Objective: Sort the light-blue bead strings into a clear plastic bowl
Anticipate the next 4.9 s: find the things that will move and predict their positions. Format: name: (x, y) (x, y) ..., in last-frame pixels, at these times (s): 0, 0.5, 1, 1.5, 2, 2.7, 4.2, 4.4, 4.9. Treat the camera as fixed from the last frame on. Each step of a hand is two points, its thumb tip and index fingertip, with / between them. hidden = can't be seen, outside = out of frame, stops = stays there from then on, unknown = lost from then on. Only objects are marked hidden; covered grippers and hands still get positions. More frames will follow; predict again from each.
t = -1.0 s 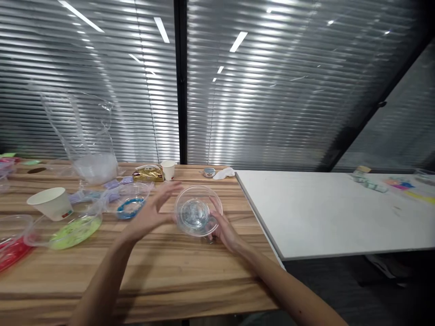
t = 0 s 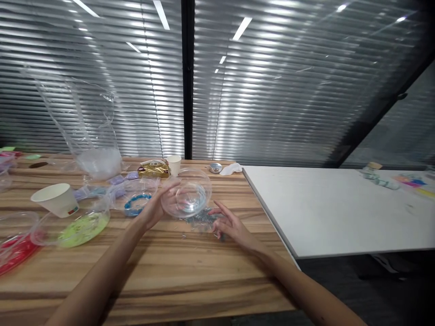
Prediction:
clear plastic bowl: (187, 195) (187, 190) (184, 188) (178, 189) (184, 190) (186, 191) (197, 198) (206, 211) (191, 192)
left hand: (173, 187)/(182, 183) (171, 184)/(176, 184) (167, 187)/(176, 186) (160, 184)/(175, 186) (167, 186)/(178, 188) (171, 188)/(178, 186) (185, 201)/(182, 190) (193, 210)/(191, 196) (178, 192)/(179, 189)
right hand: (217, 224)/(211, 202) (217, 219)/(213, 214) (221, 214)/(216, 211) (218, 223)/(214, 224) (215, 226)/(212, 225) (216, 231)/(215, 231) (227, 213)/(221, 215) (225, 213)/(220, 214) (219, 219)/(218, 220)

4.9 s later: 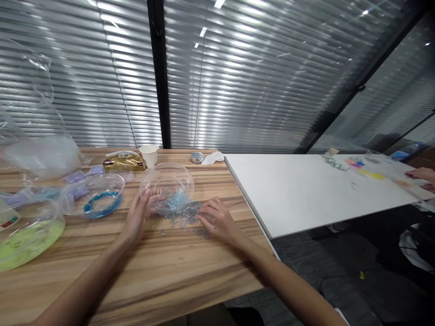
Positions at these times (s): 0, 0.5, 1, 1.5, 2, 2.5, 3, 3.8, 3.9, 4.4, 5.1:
clear plastic bowl: (167, 189) (168, 190) (170, 191) (172, 192) (173, 194) (177, 197) (180, 201) (182, 204) stops
left hand: (151, 191)/(154, 186) (152, 190)/(155, 186) (154, 192)/(157, 187) (156, 193)/(159, 190) (158, 194)/(160, 191) (163, 196)/(163, 191) (166, 200)/(165, 191) (170, 202)/(167, 192) stops
right hand: (200, 216)/(198, 217) (198, 232)/(195, 231) (195, 231)/(194, 232) (195, 229)/(194, 232) (198, 219)/(195, 225) (201, 218)/(197, 221) (202, 216)/(197, 219) (201, 218)/(196, 219) (201, 218)/(195, 219) (198, 222)/(193, 223) (198, 222)/(193, 222)

